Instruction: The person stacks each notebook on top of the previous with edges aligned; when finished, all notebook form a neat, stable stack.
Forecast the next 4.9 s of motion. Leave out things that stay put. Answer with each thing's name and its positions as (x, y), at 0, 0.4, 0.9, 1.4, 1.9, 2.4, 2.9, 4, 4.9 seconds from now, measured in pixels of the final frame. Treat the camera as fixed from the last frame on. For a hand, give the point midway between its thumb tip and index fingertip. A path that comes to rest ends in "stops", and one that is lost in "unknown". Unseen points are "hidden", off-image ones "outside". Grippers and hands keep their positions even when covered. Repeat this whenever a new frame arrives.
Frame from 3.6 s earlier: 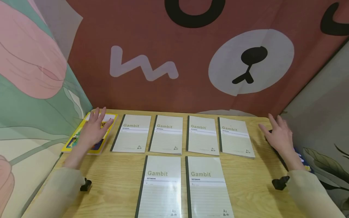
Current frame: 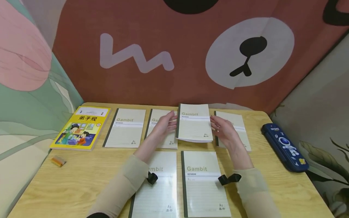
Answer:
pale green Gambit notebook: (194, 122) (177, 120) (165, 124) (163, 127) stops
left hand: (176, 113) (158, 111) (149, 115) (149, 117) (151, 118) stops
right hand: (212, 117) (197, 114) (186, 117) (181, 121) (182, 121) (180, 122) (180, 122) (179, 123) (182, 123)

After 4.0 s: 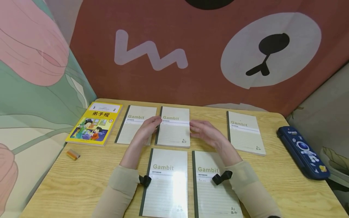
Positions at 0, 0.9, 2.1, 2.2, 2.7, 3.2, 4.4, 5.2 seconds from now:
pale green Gambit notebook: (245, 132) (245, 132) (245, 132) (245, 132) (245, 132) (245, 132) (246, 131) (208, 117)
left hand: (162, 118) (163, 118) (185, 112) (192, 113) (217, 119) (225, 118) (227, 121) (190, 112)
right hand: (191, 122) (194, 122) (218, 115) (223, 114) (251, 119) (267, 124) (260, 127) (227, 114)

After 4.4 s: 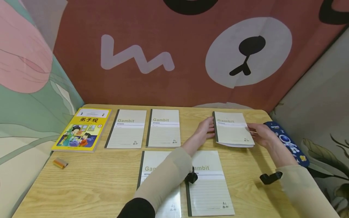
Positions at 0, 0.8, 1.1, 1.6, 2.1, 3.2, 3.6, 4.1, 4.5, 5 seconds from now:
pale green Gambit notebook: (233, 128) (196, 117) (180, 116) (167, 121) (165, 124) (164, 126) stops
left hand: (215, 119) (179, 112) (162, 112) (150, 116) (148, 118) (149, 122) stops
right hand: (246, 123) (214, 112) (198, 112) (187, 117) (183, 120) (183, 120) (182, 121) stops

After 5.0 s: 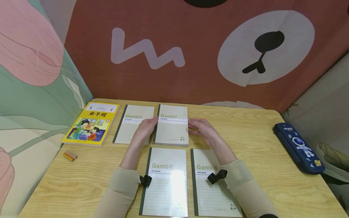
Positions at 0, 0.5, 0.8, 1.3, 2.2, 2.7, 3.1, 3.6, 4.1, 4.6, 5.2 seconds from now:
pale green Gambit notebook: (172, 124) (172, 124) (172, 125) (178, 130) stops
pale green Gambit notebook: (214, 182) (214, 182) (214, 182) (214, 182) (214, 182) (214, 182) (214, 182) (214, 182) (216, 173) (209, 151) (188, 127)
left hand: (158, 119) (159, 118) (159, 118) (158, 116) (170, 118) (184, 136) (193, 148) (199, 153) (197, 151) (190, 134) (167, 113)
right hand: (189, 121) (190, 121) (190, 121) (191, 120) (212, 126) (228, 136) (232, 145) (230, 151) (232, 150) (226, 130) (208, 116)

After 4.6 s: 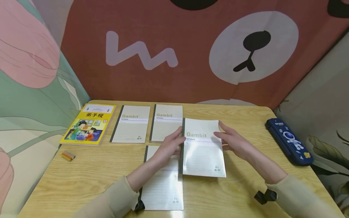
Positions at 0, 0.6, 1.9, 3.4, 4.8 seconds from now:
pale green Gambit notebook: (203, 147) (182, 124) (167, 119) (167, 121) (167, 122)
left hand: (184, 131) (162, 111) (151, 109) (156, 113) (155, 114)
right hand: (218, 126) (201, 113) (188, 112) (186, 115) (185, 116)

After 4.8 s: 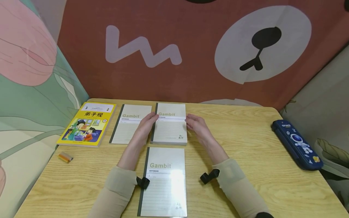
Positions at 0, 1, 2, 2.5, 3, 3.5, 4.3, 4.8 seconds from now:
pale green Gambit notebook: (164, 180) (164, 180) (164, 180) (164, 177) (164, 166) (164, 137) (170, 112) (169, 114)
left hand: (157, 114) (151, 111) (148, 145) (149, 152) (150, 146) (148, 118) (149, 101) (151, 105)
right hand: (188, 116) (193, 118) (188, 151) (186, 156) (186, 147) (190, 123) (194, 105) (191, 109)

